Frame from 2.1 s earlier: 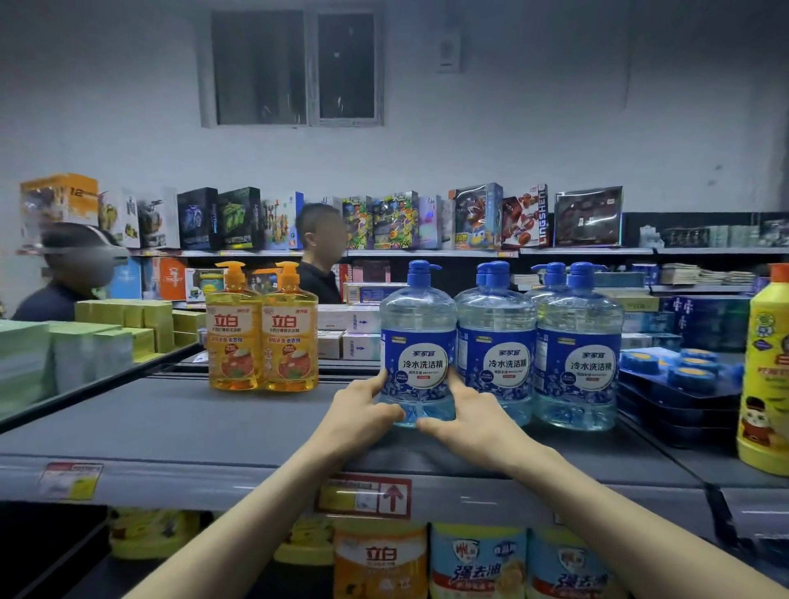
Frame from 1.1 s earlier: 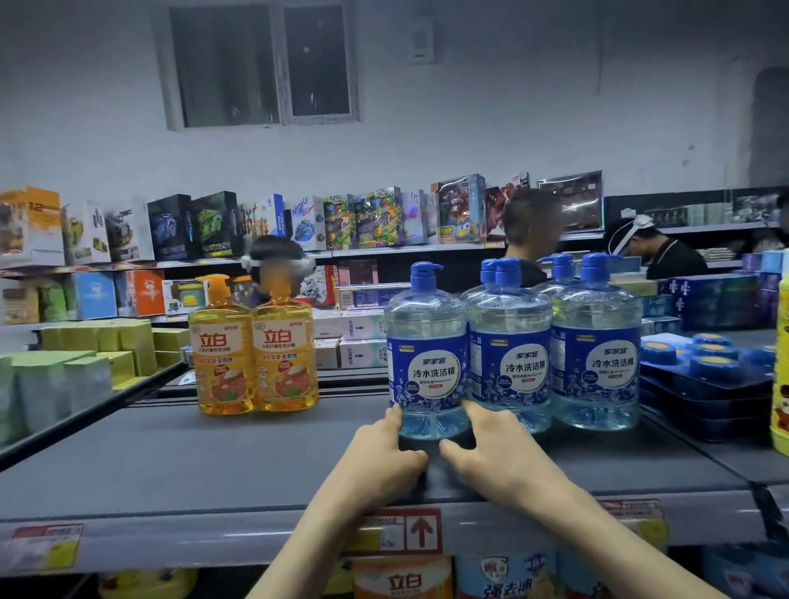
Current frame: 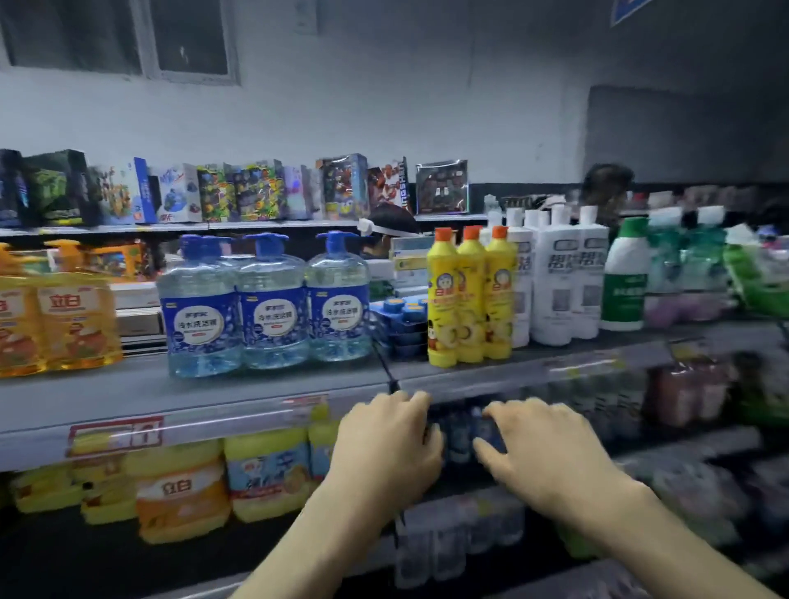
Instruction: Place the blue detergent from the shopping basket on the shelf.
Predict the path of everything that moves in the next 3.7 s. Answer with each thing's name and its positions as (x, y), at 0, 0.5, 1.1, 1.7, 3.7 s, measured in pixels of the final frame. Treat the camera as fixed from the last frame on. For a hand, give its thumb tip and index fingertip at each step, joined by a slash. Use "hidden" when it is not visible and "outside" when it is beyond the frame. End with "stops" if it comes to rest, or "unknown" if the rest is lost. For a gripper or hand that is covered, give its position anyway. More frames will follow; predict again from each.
left hand: (439, 418)/(428, 406) outside outside outside outside
right hand: (468, 432)/(485, 415) outside outside outside unknown

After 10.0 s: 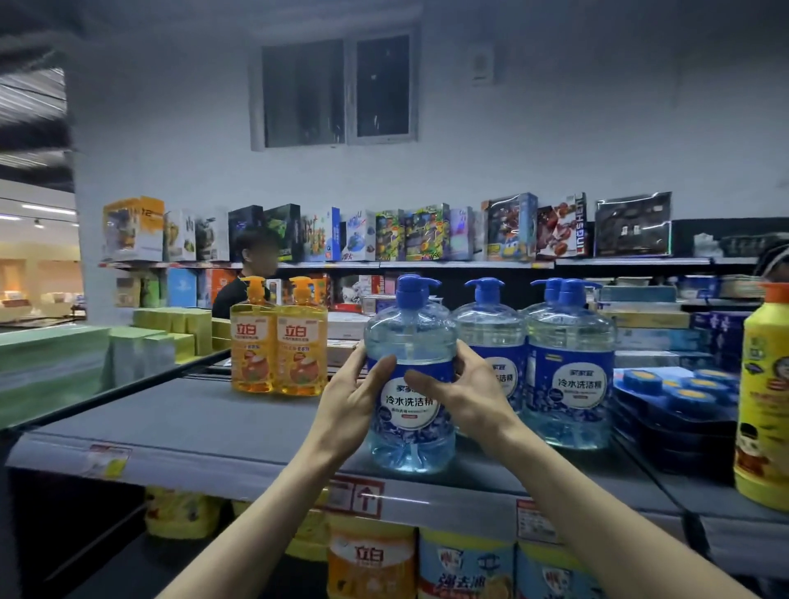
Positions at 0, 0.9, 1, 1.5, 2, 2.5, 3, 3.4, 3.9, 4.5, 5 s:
left hand: (392, 357)/(394, 340) (391, 423)/(392, 403) (392, 424)/(392, 402) (395, 429)/(387, 407) (395, 448)/(376, 424) outside unknown
right hand: (405, 381)/(419, 347) (402, 439)/(425, 394) (401, 438)/(424, 399) (404, 452)/(426, 410) (447, 468)/(462, 443) outside unknown

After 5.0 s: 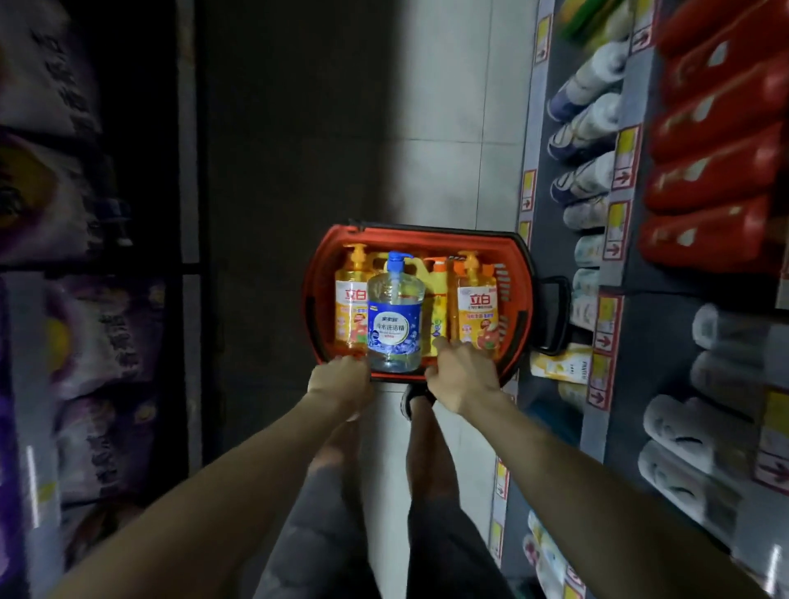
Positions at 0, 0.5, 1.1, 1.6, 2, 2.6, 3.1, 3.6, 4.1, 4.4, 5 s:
clear blue-label detergent pump bottle: (394, 320) (394, 317) (396, 318) (403, 320) (413, 333) (229, 573) hidden hidden hidden hidden hidden
left hand: (365, 382)/(365, 374) (373, 330)/(366, 319) (383, 344)/(375, 327) (389, 349)/(377, 328) (384, 357)/(370, 338) outside/(140, 556) unknown
right hand: (433, 365)/(439, 345) (396, 333)/(417, 313) (376, 338)/(403, 319) (384, 345)/(408, 319) (412, 383)/(418, 318) outside/(220, 529) unknown

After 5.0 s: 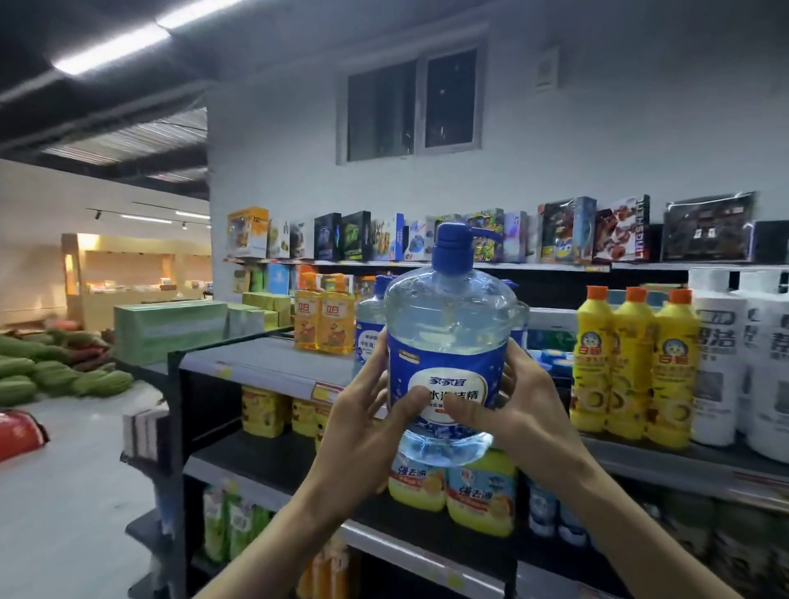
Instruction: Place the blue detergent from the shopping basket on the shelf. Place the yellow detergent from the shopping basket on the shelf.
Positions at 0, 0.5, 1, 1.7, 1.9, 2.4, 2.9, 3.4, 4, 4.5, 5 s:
clear blue-label detergent pump bottle: (448, 361) (415, 329) (425, 327) (418, 340) (415, 341) (406, 341) (405, 340) (406, 340) (424, 348) hidden hidden
left hand: (421, 391)/(396, 326) (400, 360)/(384, 308) (412, 347)/(394, 310) (413, 353)/(399, 322) (405, 368)/(399, 334) (390, 371)/(394, 347) (394, 374)/(398, 349) (405, 388)/(401, 353) (551, 535)/(549, 506) outside unknown
right hand: (441, 406)/(459, 343) (413, 371)/(436, 321) (422, 358)/(438, 325) (421, 359)/(434, 342) (422, 369)/(444, 347) (414, 374)/(436, 354) (413, 368)/(444, 356) (422, 387)/(449, 392) (574, 560)/(593, 541) outside unknown

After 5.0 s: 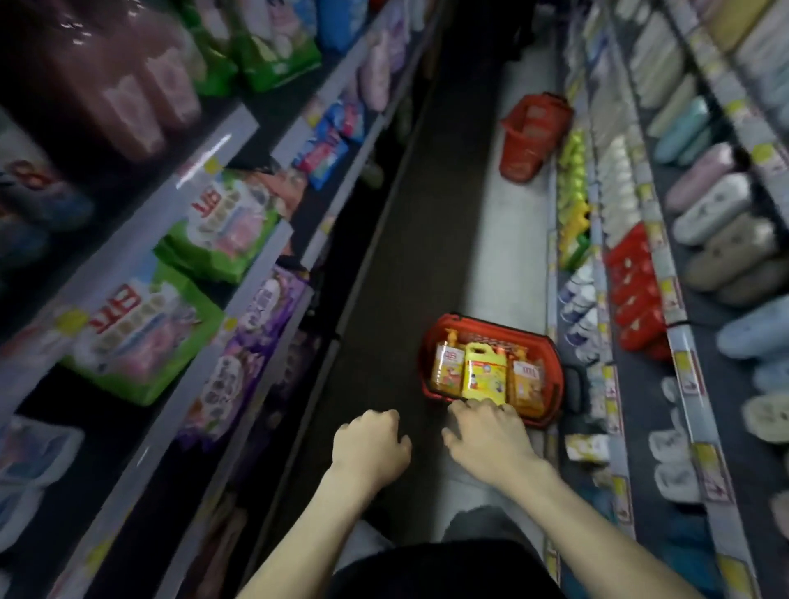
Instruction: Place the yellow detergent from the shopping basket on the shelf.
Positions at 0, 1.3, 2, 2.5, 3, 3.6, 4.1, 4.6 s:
yellow detergent pump bottle: (526, 384) (526, 384) (523, 382) (523, 387) (520, 388) (516, 329) (497, 249) (455, 178)
left hand: (407, 433)/(395, 421) (511, 345)/(501, 349) (509, 383)/(504, 384) (517, 384)/(517, 393) (514, 378)/(515, 389) (518, 307)/(517, 313) (498, 226)/(495, 230) (458, 151)/(446, 143)
right hand: (444, 425)/(452, 408) (551, 359)/(552, 358) (530, 382)/(540, 376) (528, 371)/(523, 386) (524, 362)/(523, 386) (523, 310)/(520, 317) (509, 223)/(503, 229) (479, 144)/(461, 141)

